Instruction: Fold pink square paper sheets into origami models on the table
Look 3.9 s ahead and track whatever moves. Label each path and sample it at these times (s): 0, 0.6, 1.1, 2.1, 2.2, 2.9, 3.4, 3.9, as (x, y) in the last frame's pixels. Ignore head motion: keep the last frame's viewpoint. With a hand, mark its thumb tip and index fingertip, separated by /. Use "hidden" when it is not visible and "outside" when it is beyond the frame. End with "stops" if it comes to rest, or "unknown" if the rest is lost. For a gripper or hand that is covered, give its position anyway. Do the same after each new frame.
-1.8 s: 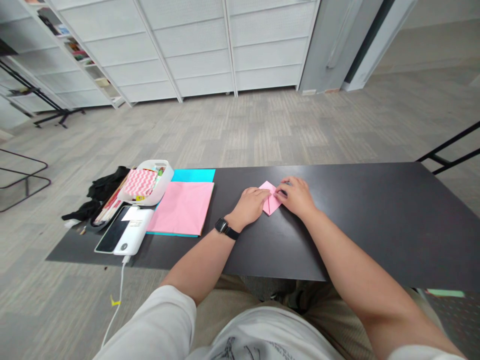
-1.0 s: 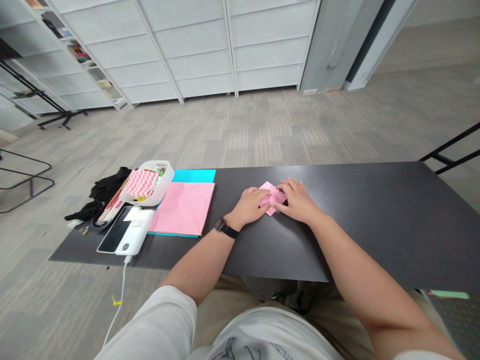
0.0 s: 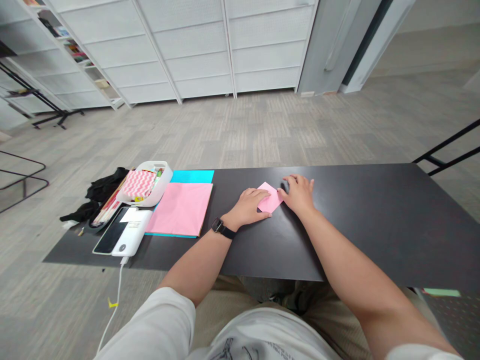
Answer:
left hand: (271, 215)/(273, 196) (262, 201)/(263, 186) (253, 195)/(257, 193) (257, 197)/(255, 196) (257, 197)/(256, 195) (265, 204)/(264, 197) (267, 208)/(265, 197) (267, 214)/(267, 198)
right hand: (281, 189)/(283, 181) (275, 198)/(272, 196) (278, 197)/(274, 194) (271, 206)/(267, 202) (270, 205)/(264, 201) (273, 198)/(269, 196) stops

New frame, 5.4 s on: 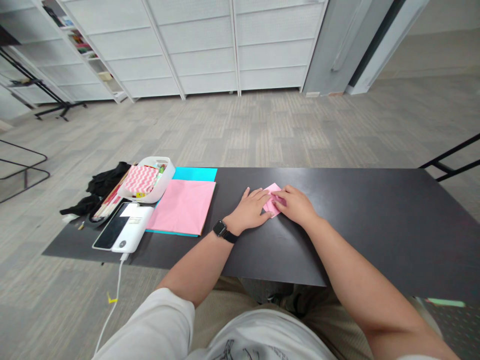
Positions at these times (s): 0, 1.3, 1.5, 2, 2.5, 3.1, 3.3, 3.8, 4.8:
left hand: (272, 212)/(275, 196) (265, 197)/(267, 196) (265, 197)/(267, 197) (262, 199)/(268, 201) (270, 203)/(269, 201) (264, 201)/(266, 204) (264, 200)/(267, 201) (264, 203)/(267, 200) (272, 207)/(268, 197)

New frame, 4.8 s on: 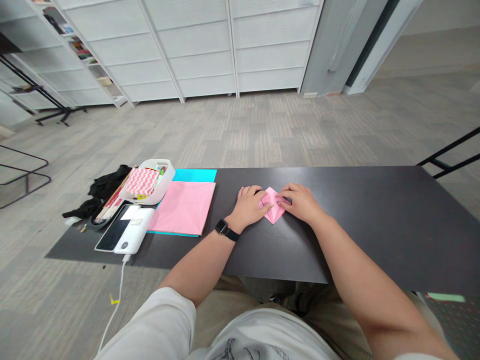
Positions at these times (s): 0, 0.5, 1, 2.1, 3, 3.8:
left hand: (271, 206)/(267, 196) (259, 198)/(261, 194) (267, 207)/(271, 202) (268, 207)/(267, 197) (263, 198)/(267, 199) (261, 199)/(268, 198)

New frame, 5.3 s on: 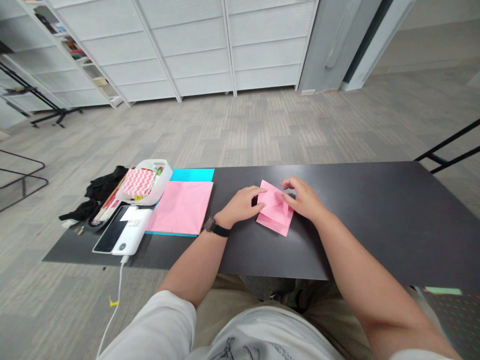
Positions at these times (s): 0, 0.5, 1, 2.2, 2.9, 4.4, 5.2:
folded pink origami paper: (275, 208) (270, 202) (271, 203) (272, 198) stops
left hand: (264, 204)/(268, 192) (255, 192)/(256, 194) (258, 197)/(256, 199) (258, 201)/(266, 195) (265, 202)/(264, 197) (266, 206)/(272, 206) (267, 208)/(272, 208)
right hand: (282, 194)/(280, 188) (280, 196)/(273, 192) (279, 200)/(278, 201) (281, 196)/(279, 197) (280, 193)/(278, 192) (277, 194)/(281, 180) (288, 186)/(294, 176)

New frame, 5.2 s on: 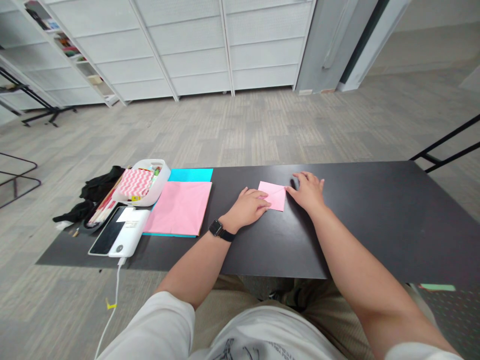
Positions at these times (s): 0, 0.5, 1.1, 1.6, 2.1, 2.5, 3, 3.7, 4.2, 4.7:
folded pink origami paper: (272, 196) (270, 191) (266, 195) (265, 193) (261, 190) (260, 191) (260, 190) (265, 196) stops
left hand: (267, 208)/(271, 208) (267, 208)/(275, 202) (264, 204)/(272, 202) (265, 203)/(268, 199) (261, 200)/(265, 195) (260, 200)/(263, 193) (261, 201)/(264, 194) (256, 196)/(260, 191) (254, 196)/(257, 183) (253, 195)/(260, 186)
right hand: (287, 186)/(293, 176) (278, 193)/(273, 190) (275, 196)/(267, 193) (273, 194)/(271, 193) (271, 202)/(268, 194) (272, 209)/(267, 194) (273, 203)/(266, 191) (270, 208)/(263, 198) stops

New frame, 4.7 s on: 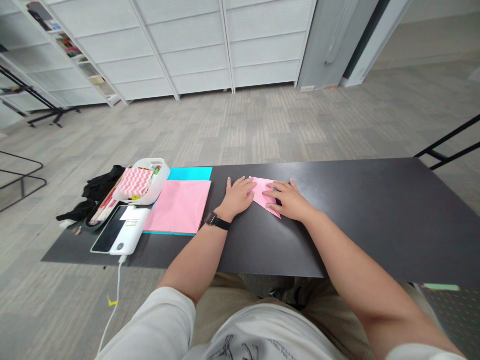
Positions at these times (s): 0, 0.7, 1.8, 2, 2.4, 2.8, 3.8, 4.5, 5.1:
folded pink origami paper: (263, 194) (262, 192) (262, 192) (263, 192) (268, 194) (269, 192) (265, 187) (262, 189) (267, 184)
left hand: (252, 193)/(259, 185) (262, 203)/(258, 184) (261, 202)/(257, 184) (260, 201)/(256, 183) (258, 197)/(261, 190) (256, 188)/(245, 168) (253, 180)/(240, 165) (252, 180)/(249, 176) (253, 181)/(252, 181)
right hand: (269, 205)/(262, 196) (272, 211)/(265, 195) (279, 217)/(271, 191) (278, 217)/(271, 190) (275, 195)/(274, 190) (280, 187)/(281, 189) (279, 185)/(280, 188) (273, 194)/(271, 181) (280, 188)/(279, 190)

